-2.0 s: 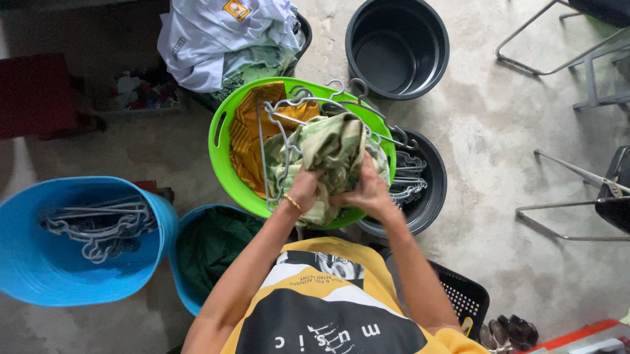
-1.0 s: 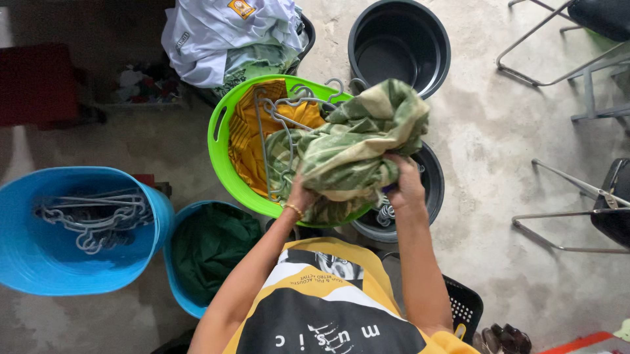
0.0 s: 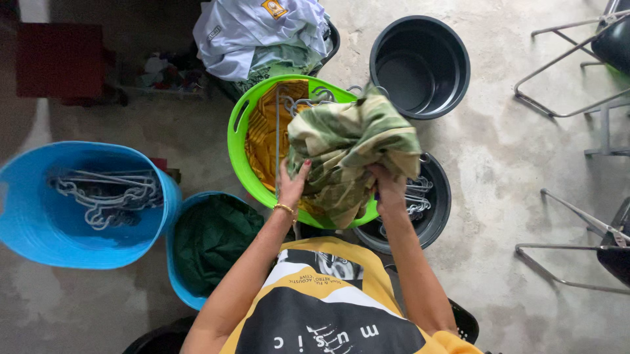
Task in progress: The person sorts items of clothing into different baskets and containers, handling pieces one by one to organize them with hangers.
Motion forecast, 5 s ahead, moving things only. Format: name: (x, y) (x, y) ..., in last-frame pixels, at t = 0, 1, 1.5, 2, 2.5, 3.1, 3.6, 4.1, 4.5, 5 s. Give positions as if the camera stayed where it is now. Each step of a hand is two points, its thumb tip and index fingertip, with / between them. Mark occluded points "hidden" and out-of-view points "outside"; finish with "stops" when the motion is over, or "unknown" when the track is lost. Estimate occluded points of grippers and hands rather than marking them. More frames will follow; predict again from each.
green striped cloth: (352, 152) (351, 149) (265, 200) (252, 267) (229, 264) (209, 246) stops
grey clothes hanger: (281, 123) (281, 123) (281, 123) (281, 123) (281, 123) (281, 123) (281, 123) (281, 123) (283, 121) (267, 119)
teal and blue clothespins: (354, 194) (374, 215) (284, 262) (255, 309) (220, 306) (229, 271) (297, 200) (309, 166) (301, 148) (309, 180)
left hand: (310, 161)/(287, 155) (294, 183)/(313, 175) (219, 275)/(232, 256) outside/(217, 334) outside/(184, 330) (228, 287)/(234, 282) (243, 226)/(248, 220) (274, 198)/(279, 195) (272, 193)/(277, 190) (306, 162)/(297, 142)
right hand: (372, 166)/(381, 153) (371, 178)/(366, 179) (257, 239)/(257, 241) (229, 303)/(230, 304) (200, 304)/(201, 304) (221, 282)/(221, 276) (285, 202)/(282, 193) (295, 162)/(301, 158) (292, 150)/(290, 149) (302, 177)/(305, 170)

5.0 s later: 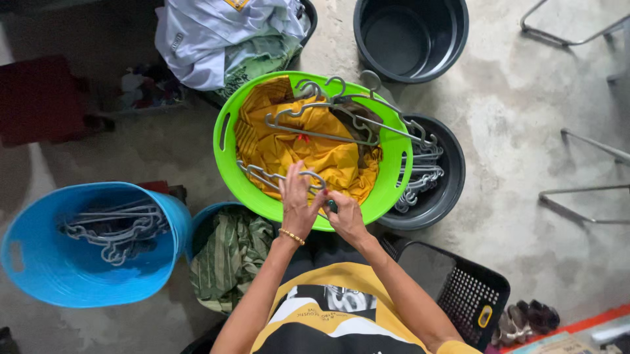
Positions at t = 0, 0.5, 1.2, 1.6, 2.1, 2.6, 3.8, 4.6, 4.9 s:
grey clothes hanger: (283, 182) (303, 198) (311, 196) (300, 188) (278, 197) (253, 239) (159, 213) (451, 207) (448, 228)
grey clothes hanger: (323, 123) (323, 123) (302, 136) (293, 164) (275, 187) (258, 227) (171, 207) (443, 205) (444, 228)
teal and blue clothespins: (332, 206) (351, 149) (337, 135) (332, 170) (328, 213) (316, 219) (223, 258) (407, 255) (457, 254)
left hand: (326, 191)/(311, 170) (311, 179)/(312, 180) (314, 185)/(299, 173) (318, 180)/(300, 170) (312, 191)/(314, 184) (257, 226)/(267, 221) (197, 230)/(196, 218) (433, 253)/(441, 247) (432, 239)/(433, 239)
right hand: (324, 204)/(324, 196) (343, 149)/(343, 138) (335, 143)/(338, 127) (325, 173)/(324, 168) (321, 219)/(312, 201) (298, 222)/(294, 213) (217, 268)/(208, 249) (416, 257)/(423, 248) (446, 247)/(448, 244)

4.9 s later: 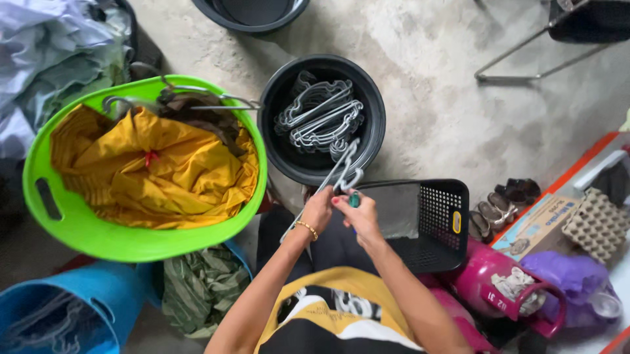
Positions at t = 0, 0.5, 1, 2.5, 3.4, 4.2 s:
grey clothes hanger: (333, 182) (335, 151) (324, 122) hidden hidden hidden
grey clothes hanger: (333, 182) (335, 151) (324, 122) hidden hidden hidden
teal and blue clothespins: (353, 203) (340, 175) (352, 182) (44, 307) (79, 268) hidden
left hand: (331, 196)/(333, 195) (337, 167)/(338, 154) (324, 181)/(326, 164) (45, 317)/(17, 313) (65, 279)/(66, 271) (28, 232)/(31, 226)
right hand: (339, 202)/(342, 196) (341, 157)/(345, 155) (343, 169)/(347, 168) (43, 290)/(45, 281) (78, 259)/(76, 256) outside

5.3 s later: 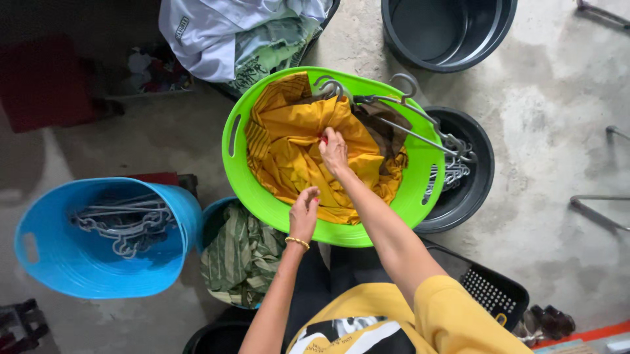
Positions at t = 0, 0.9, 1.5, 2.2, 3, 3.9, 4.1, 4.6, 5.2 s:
mustard yellow garment: (315, 152) (334, 197) (321, 182) (332, 192) (294, 158) (289, 137) stops
grey clothes hanger: hidden (336, 170) (306, 170) (329, 195) (364, 208) (410, 232) (476, 237) (505, 220) (459, 186)
red clothespin: (324, 140) (370, 205) hidden hidden hidden (457, 293) (506, 293) (488, 262) (458, 219)
left hand: (315, 200)/(316, 190) (311, 207)/(308, 191) (289, 203)/(285, 194) (302, 222)/(292, 222) (248, 177)/(231, 173) (429, 274)/(436, 237) (470, 289)/(492, 259) (477, 243)/(500, 218) (440, 197)/(459, 181)
right hand: (322, 141)/(326, 135) (380, 203)/(375, 201) (343, 207)/(340, 194) (388, 199)/(379, 195) (407, 233)/(402, 234) (438, 298)/(438, 290) (493, 291)/(499, 269) (498, 244)/(497, 236) (471, 208)/(465, 205)

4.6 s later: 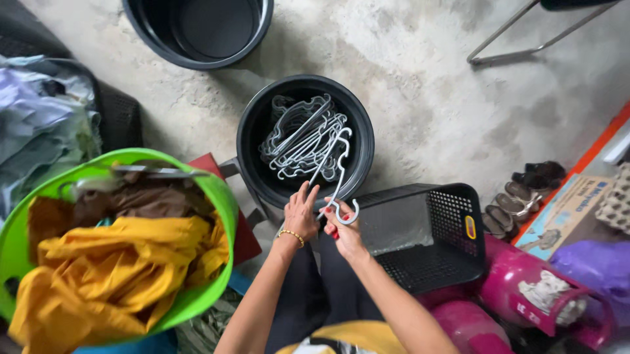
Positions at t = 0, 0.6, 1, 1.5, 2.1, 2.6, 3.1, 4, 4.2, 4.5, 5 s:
grey clothes hanger: (332, 175) (322, 148) (319, 143) hidden hidden hidden hidden hidden hidden hidden hidden
red clothespin: (334, 233) (335, 181) (326, 189) (329, 222) (333, 266) (373, 288) (435, 293) (447, 126) (429, 79) outside outside
black perforated rectangular laundry basket: (413, 238) (413, 238) (413, 238) (413, 238) (402, 232) (415, 237) (470, 204) outside outside outside outside
left hand: (317, 220)/(316, 184) (311, 172)/(314, 146) (310, 182)/(312, 156) (322, 177)/(324, 157) (343, 225)/(350, 206) (354, 231)/(357, 215) (375, 235)/(371, 211) (362, 128)/(341, 113) (344, 89)/(325, 78) (337, 30)/(316, 32) outside
right hand: (328, 210)/(328, 201) (340, 163)/(336, 162) (325, 173)/(331, 170) (331, 166)/(334, 158) (350, 255)/(339, 251) (387, 267)/(379, 262) (429, 262)/(429, 277) (442, 108)/(448, 114) (423, 61)/(428, 66) outside outside

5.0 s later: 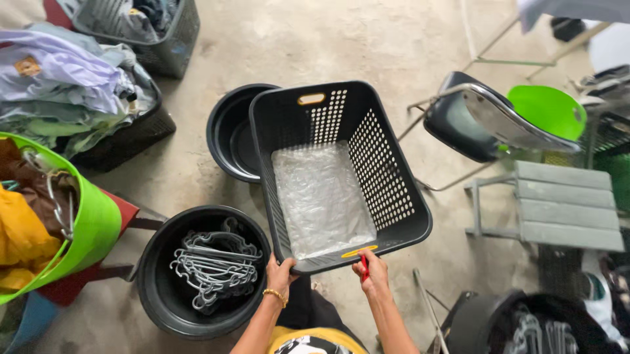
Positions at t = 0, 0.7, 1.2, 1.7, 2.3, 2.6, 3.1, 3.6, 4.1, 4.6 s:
red clothespin: (364, 265) (353, 150) (357, 104) (370, 73) (355, 49) hidden hidden hidden hidden hidden
black perforated rectangular laundry basket: (335, 177) (315, 72) (311, 41) (316, 18) (296, 4) (294, 6) (329, 2) stops
left hand: (294, 260)/(287, 248) (292, 154)/(282, 147) (309, 121)/(298, 119) (329, 94)/(315, 98) (326, 76)/(313, 80) (330, 77)/(318, 83) (359, 54)/(348, 55) (355, 80)/(343, 81) (350, 157)/(337, 161) (283, 211)/(272, 215)
right hand: (362, 251)/(365, 256) (349, 141)/(351, 144) (353, 98)/(356, 100) (360, 65)/(363, 64) (344, 44)/(348, 45) (346, 46)/(347, 46) (352, 58)/(349, 62) (355, 64)/(349, 71) (346, 124)/(344, 130) (268, 198)/(269, 201)

